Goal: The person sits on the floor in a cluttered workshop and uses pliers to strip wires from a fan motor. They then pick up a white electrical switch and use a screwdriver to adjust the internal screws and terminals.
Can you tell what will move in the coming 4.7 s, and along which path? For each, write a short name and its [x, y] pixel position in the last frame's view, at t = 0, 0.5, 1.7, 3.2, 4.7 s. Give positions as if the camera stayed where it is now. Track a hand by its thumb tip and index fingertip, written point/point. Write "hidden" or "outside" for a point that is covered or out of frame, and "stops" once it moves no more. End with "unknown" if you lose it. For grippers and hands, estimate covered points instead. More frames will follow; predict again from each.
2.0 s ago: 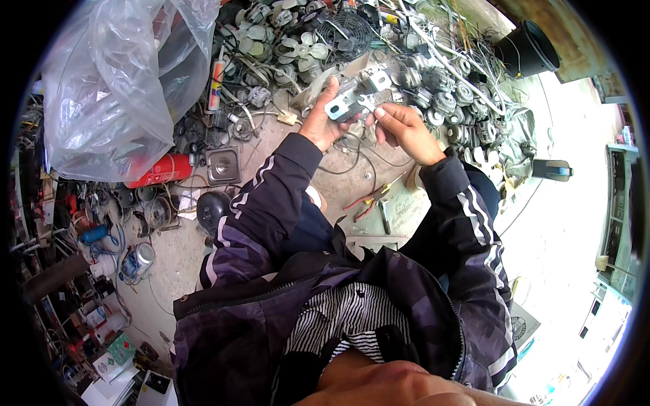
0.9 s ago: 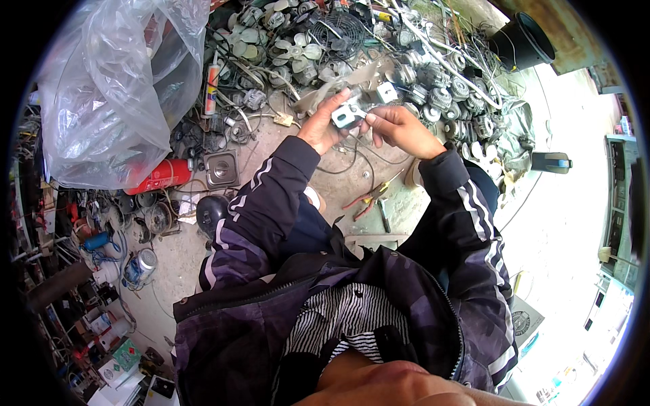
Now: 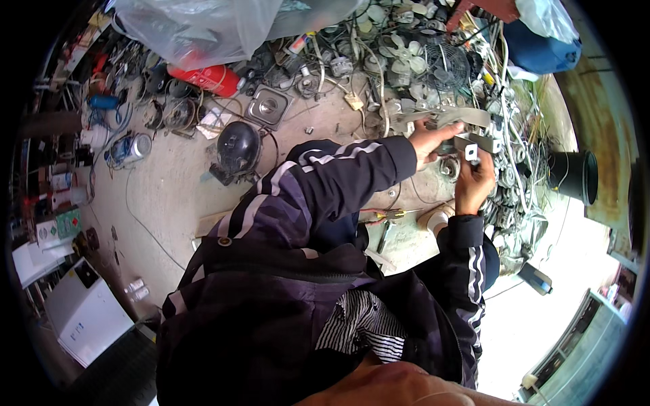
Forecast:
fan motor with metal bracket and blades: [464, 139] [467, 140] [469, 138] [436, 106] [446, 132]
small silver wrench: [475, 168] [482, 166] [480, 171] [441, 151] [452, 152]
left hand: [459, 127]/[437, 125] [467, 127]/[444, 128] [467, 125]/[445, 124] [432, 90]/[439, 95] [450, 118]/[452, 130]
right hand: [465, 158]/[472, 146] [466, 155]/[472, 147] [471, 157]/[476, 146] [457, 159]/[449, 151] [457, 160]/[447, 160]

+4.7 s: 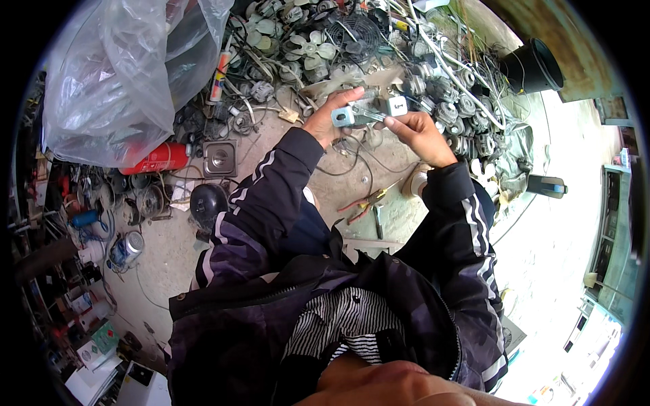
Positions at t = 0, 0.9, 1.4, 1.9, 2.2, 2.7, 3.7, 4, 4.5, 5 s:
fan motor with metal bracket and blades: [364, 104] [347, 90] [355, 94] [358, 95] [369, 105] [353, 91] [361, 96] [357, 93] [362, 97] [360, 97]
small silver wrench: [380, 118] [374, 108] [360, 124] [367, 121] [382, 120] [362, 119] [384, 115] [367, 117] [372, 117] [380, 114]
left hand: [358, 88]/[370, 97] [340, 74]/[355, 88] [348, 77]/[360, 92] [350, 80]/[357, 90] [360, 89]/[364, 94] [345, 76]/[362, 89] [351, 82]/[361, 93] [345, 77]/[362, 93] [356, 85]/[367, 98] [350, 83]/[368, 96]
right hand: [388, 123]/[380, 128] [385, 119]/[371, 118] [364, 132]/[350, 129] [372, 130]/[359, 133] [391, 125]/[383, 134] [368, 127]/[354, 129] [392, 118]/[384, 133] [372, 123]/[358, 130] [376, 123]/[366, 131] [388, 119]/[376, 130]

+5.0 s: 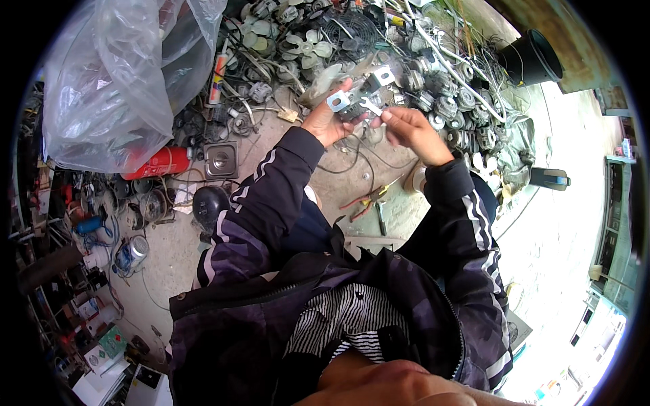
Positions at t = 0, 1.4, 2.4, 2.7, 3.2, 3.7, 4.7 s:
small silver wrench: [377, 111] [362, 119] [364, 115] [366, 116] [379, 109] [366, 115] [364, 115]
right hand: [385, 115]/[373, 127] [365, 122]/[352, 132] [367, 118]/[355, 133] [368, 118]/[359, 134] [383, 113]/[375, 130] [368, 117]/[355, 130] [366, 116]/[355, 131]

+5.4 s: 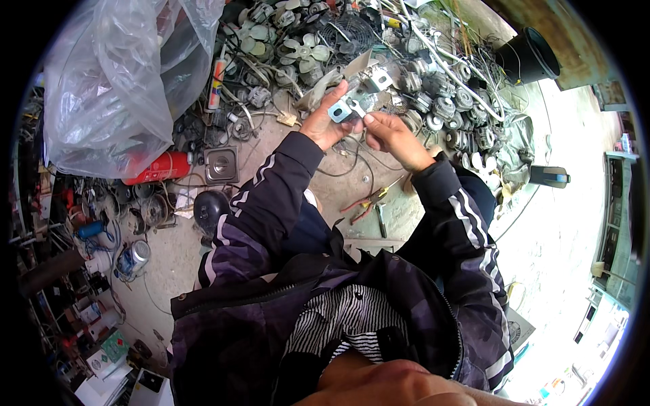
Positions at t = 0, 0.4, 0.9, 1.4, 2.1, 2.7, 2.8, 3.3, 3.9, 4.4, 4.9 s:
fan motor with metal bracket and blades: [353, 93] [363, 107] [356, 92] [367, 106] [365, 99] stops
small silver wrench: [364, 115] [368, 121] [362, 114] [371, 122] [383, 123] [377, 129] [377, 131] stops
left hand: [342, 83]/[358, 94] [354, 94]/[352, 92] [340, 82]/[363, 98] [355, 94]/[350, 89] stops
right hand: [368, 115]/[359, 133] [369, 123]/[364, 135] [365, 115]/[355, 133] [372, 122]/[370, 130] [367, 118]/[371, 111] [371, 119]/[370, 108] [370, 120]/[369, 110] [373, 123]/[369, 110] [381, 126]/[370, 108] stops

